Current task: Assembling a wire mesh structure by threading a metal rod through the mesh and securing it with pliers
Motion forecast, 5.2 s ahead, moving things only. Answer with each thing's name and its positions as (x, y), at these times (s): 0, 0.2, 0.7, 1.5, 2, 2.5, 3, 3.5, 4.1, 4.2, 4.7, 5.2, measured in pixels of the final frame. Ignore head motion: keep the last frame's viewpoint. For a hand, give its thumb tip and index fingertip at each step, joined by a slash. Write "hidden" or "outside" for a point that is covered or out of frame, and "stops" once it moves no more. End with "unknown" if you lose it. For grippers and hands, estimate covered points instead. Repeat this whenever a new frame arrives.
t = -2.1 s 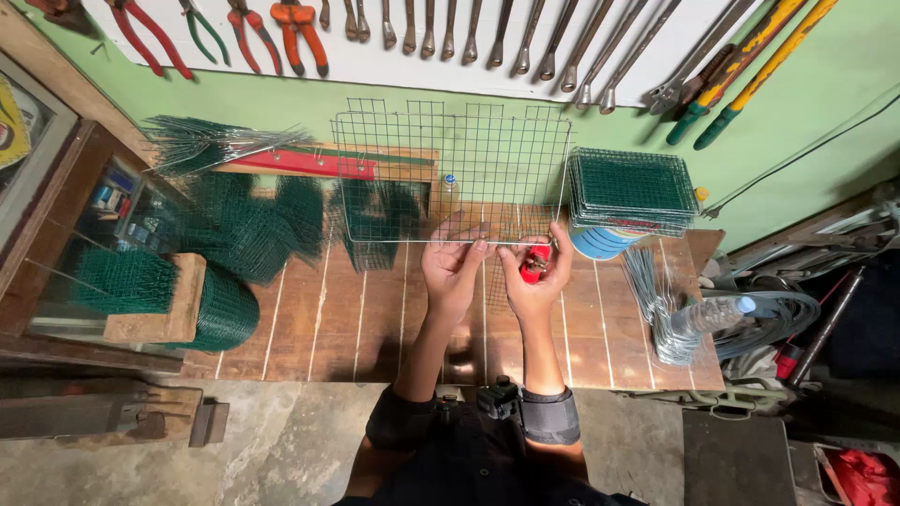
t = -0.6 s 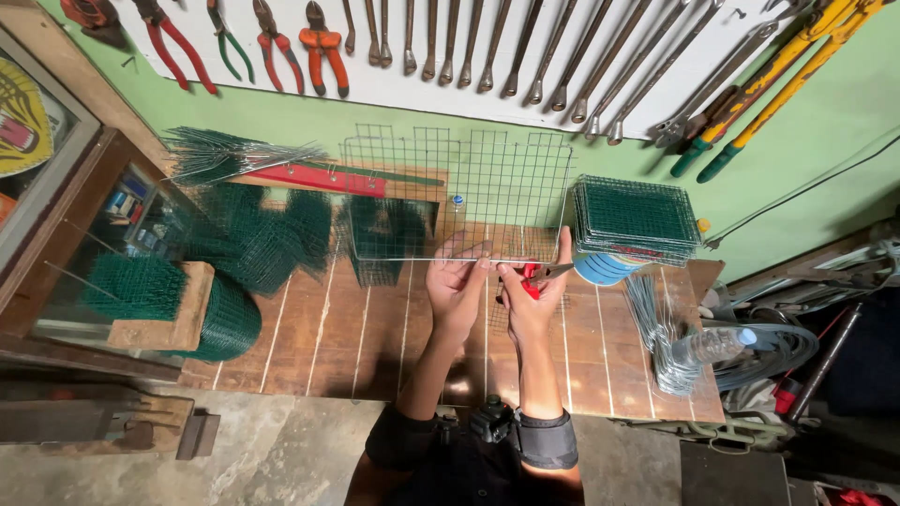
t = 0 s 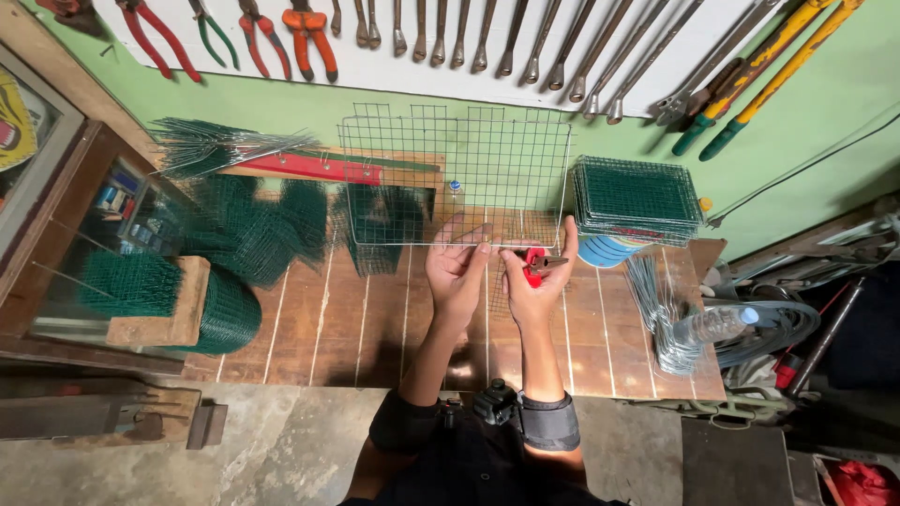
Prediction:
wire mesh panel with bent metal rod frame: (456, 177) (464, 176) (460, 184) (450, 185) (482, 194) (491, 202) (490, 203) (489, 206) (509, 193) (508, 192) (523, 200) (522, 200)
red-handled needle-nose pliers: (539, 264) (546, 266) (537, 262) (539, 263) (539, 267) (550, 273) (550, 270) (550, 270) (583, 256) stops
left hand: (485, 246)/(463, 216) (492, 247)/(470, 216) (488, 249)/(471, 219) (489, 241)/(468, 214) (533, 247)/(509, 214) (538, 251)/(530, 229) (540, 249)/(535, 232) (539, 250)/(537, 234) (538, 251)/(529, 226) (538, 252)/(530, 228) (537, 256)/(535, 234) (537, 257)/(535, 234)
right hand: (506, 253)/(572, 218) (514, 252)/(578, 221) (510, 248)/(562, 227) (549, 253)/(546, 228) (549, 260)/(530, 266) (559, 262)/(541, 275) (561, 262)/(547, 280) (559, 259)/(546, 279) (563, 262)/(566, 246) stops

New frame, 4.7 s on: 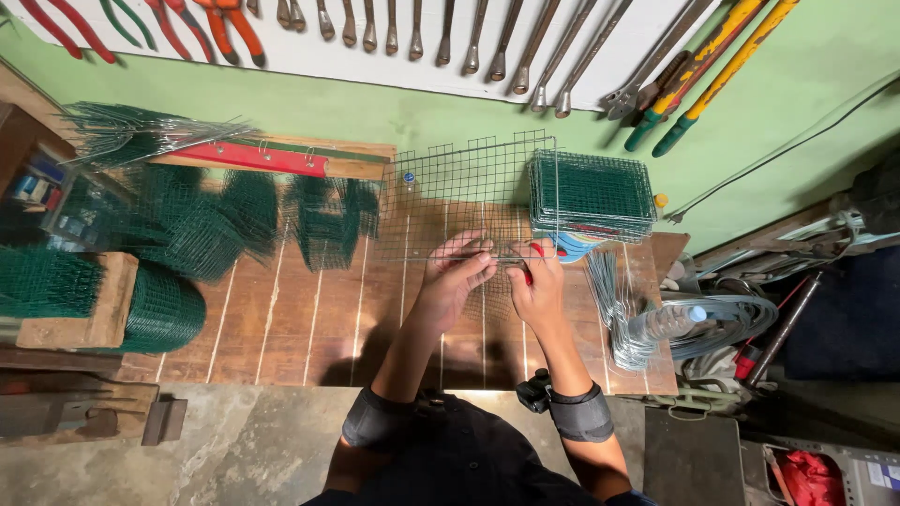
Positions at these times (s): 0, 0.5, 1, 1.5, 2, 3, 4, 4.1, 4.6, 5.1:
wire mesh panel with bent metal rod frame: (467, 200) (467, 199) (458, 199) (435, 200) (439, 200) (450, 165) (481, 166) (479, 167) (473, 168) (480, 174)
red-handled needle-nose pliers: (532, 253) (530, 254) (528, 256) (516, 262) (508, 264) (548, 242) (563, 237) (562, 237) (537, 252) (523, 257)
left hand: (482, 257)/(482, 234) (482, 258)/(482, 234) (484, 262)/(478, 236) (485, 264)/(475, 235) (485, 261)/(475, 233) (478, 236)/(473, 214) (470, 236)/(452, 201) (471, 238)/(452, 204) (467, 236)/(449, 209) (473, 240)/(454, 212)
right hand: (506, 265)/(515, 248) (505, 265)/(514, 249) (504, 265)/(512, 253) (502, 263)/(504, 260) (502, 262)/(500, 254) (542, 229)/(535, 240) (546, 234)/(556, 224) (545, 234)/(555, 224) (506, 250)/(534, 235) (490, 245)/(511, 245)

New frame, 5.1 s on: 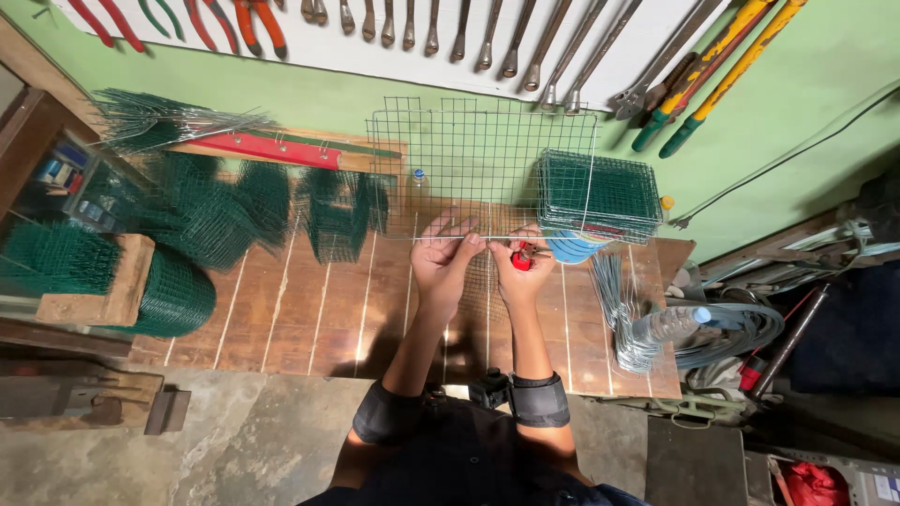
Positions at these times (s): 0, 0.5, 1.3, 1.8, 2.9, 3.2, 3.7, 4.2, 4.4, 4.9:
wire mesh panel with bent metal rod frame: (482, 171) (495, 174) (452, 173) (416, 172) (414, 177) (415, 182) (413, 187) (431, 185) stops
red-handled needle-nose pliers: (523, 256) (521, 256) (490, 243) (469, 246) (436, 266) (435, 267) (437, 267) (469, 251) (479, 251) (471, 253)
left hand: (473, 237)/(456, 208) (482, 239)/(467, 212) (455, 236)/(446, 221) (430, 237)/(414, 214) (426, 239)/(404, 225) (424, 240)/(403, 228) (418, 241)/(403, 224) (422, 250)/(410, 218) (425, 254)/(418, 224) (426, 256)/(413, 225)
right hand: (490, 242)/(511, 243) (499, 240)/(512, 238) (473, 231)/(474, 239) (451, 232)/(449, 239) (443, 253)/(434, 273) (444, 253)/(434, 271) (439, 253)/(437, 277) (441, 260)/(455, 243) (445, 264)/(463, 246) (448, 260)/(460, 255)

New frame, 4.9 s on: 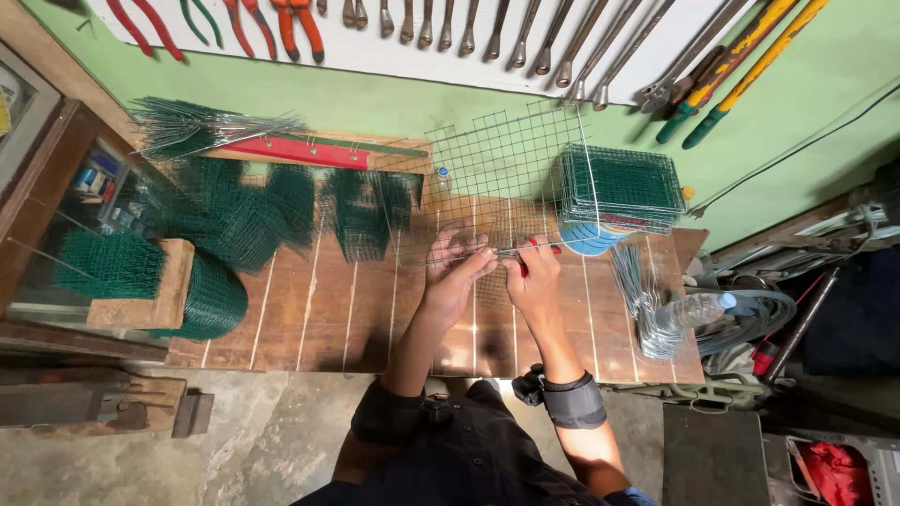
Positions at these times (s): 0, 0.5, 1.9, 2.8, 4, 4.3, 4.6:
wire mesh panel with bent metal rod frame: (494, 184) (477, 189) (497, 208) (484, 189) (557, 164) (582, 161) (590, 162)
red-handled needle-nose pliers: (526, 249) (507, 262) (504, 272) (517, 276) (568, 241) (596, 234) (604, 237)
left hand: (483, 252)/(468, 222) (480, 254)/(461, 228) (484, 263)/(468, 245) (483, 257)/(467, 229) (483, 229)/(430, 183) (513, 225)/(508, 192) (521, 222)/(515, 193)
right hand: (504, 255)/(514, 250) (501, 256)/(498, 246) (498, 266)/(496, 271) (505, 269)/(507, 262) (584, 227)/(575, 227) (610, 217)/(605, 216) (619, 220)/(612, 218)

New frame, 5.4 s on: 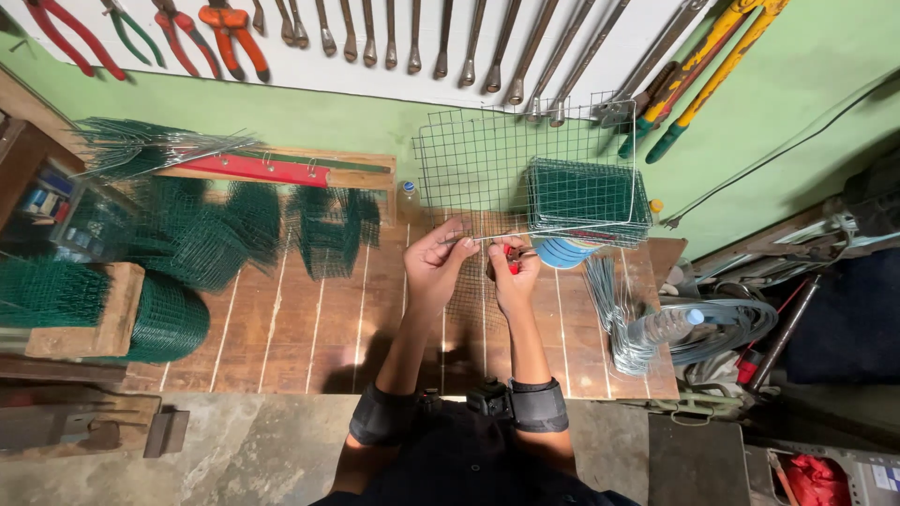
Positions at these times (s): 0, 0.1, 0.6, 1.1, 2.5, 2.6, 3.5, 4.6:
wire mesh panel with bent metal rod frame: (527, 169) (531, 169) (535, 175) (532, 180) (492, 165) (486, 161) (498, 176) (522, 190)
red-handled needle-nose pliers: (513, 257) (512, 257) (506, 258) (502, 260) (495, 260) (488, 269) (475, 277) (502, 256)
left hand: (466, 242)/(459, 219) (469, 244)/(463, 220) (471, 246)/(465, 222) (470, 246)/(466, 223) (455, 246)/(448, 221) (452, 245)/(443, 218) (459, 253)/(455, 228) (458, 267)/(454, 234)
right hand: (493, 247)/(497, 240) (491, 248)/(498, 245) (490, 248)/(493, 249) (489, 243)/(486, 250) (478, 251)/(480, 249) (487, 262)/(471, 252) (477, 264)/(472, 283) (476, 274)/(485, 254)

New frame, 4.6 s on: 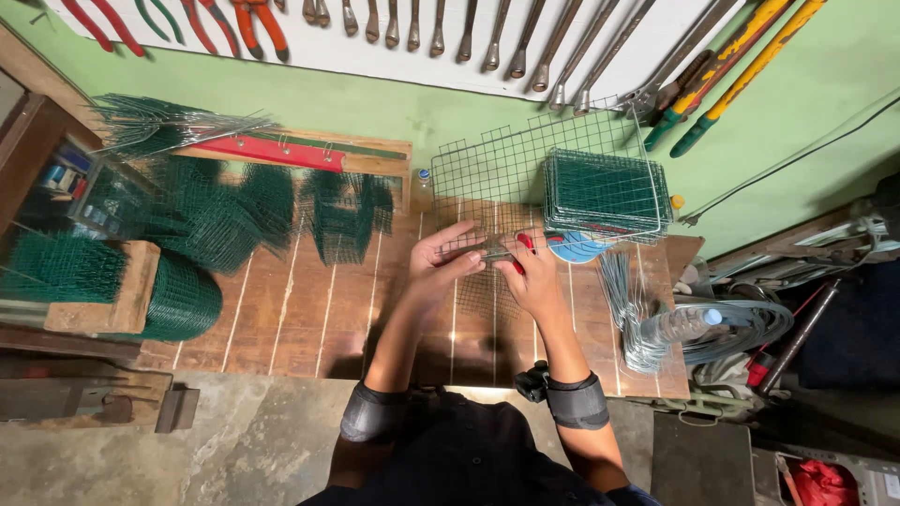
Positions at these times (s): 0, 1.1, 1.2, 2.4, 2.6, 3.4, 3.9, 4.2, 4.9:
wire mesh panel with bent metal rod frame: (543, 180) (528, 193) (534, 198) (570, 207) (571, 207) (520, 166) (483, 164) (471, 176) (461, 173)
red-handled needle-nose pliers: (520, 246) (498, 266) (496, 266) (534, 250) (532, 251) (517, 266) (499, 295) (501, 305) (503, 301)
left hand: (475, 256)/(471, 223) (481, 254)/(478, 236) (477, 252)/(476, 237) (483, 261)/(493, 236) (482, 262)/(493, 237) (470, 254)/(455, 216) (447, 248)/(431, 216) (436, 248)/(420, 216) (421, 248)/(407, 215)
right hand: (494, 264)/(503, 244) (493, 260)/(488, 254) (491, 261)/(485, 258) (504, 269)/(519, 258) (503, 267)/(516, 260) (501, 261)/(513, 247) (491, 311)/(489, 285) (496, 320)/(495, 297) (512, 234)/(507, 224)

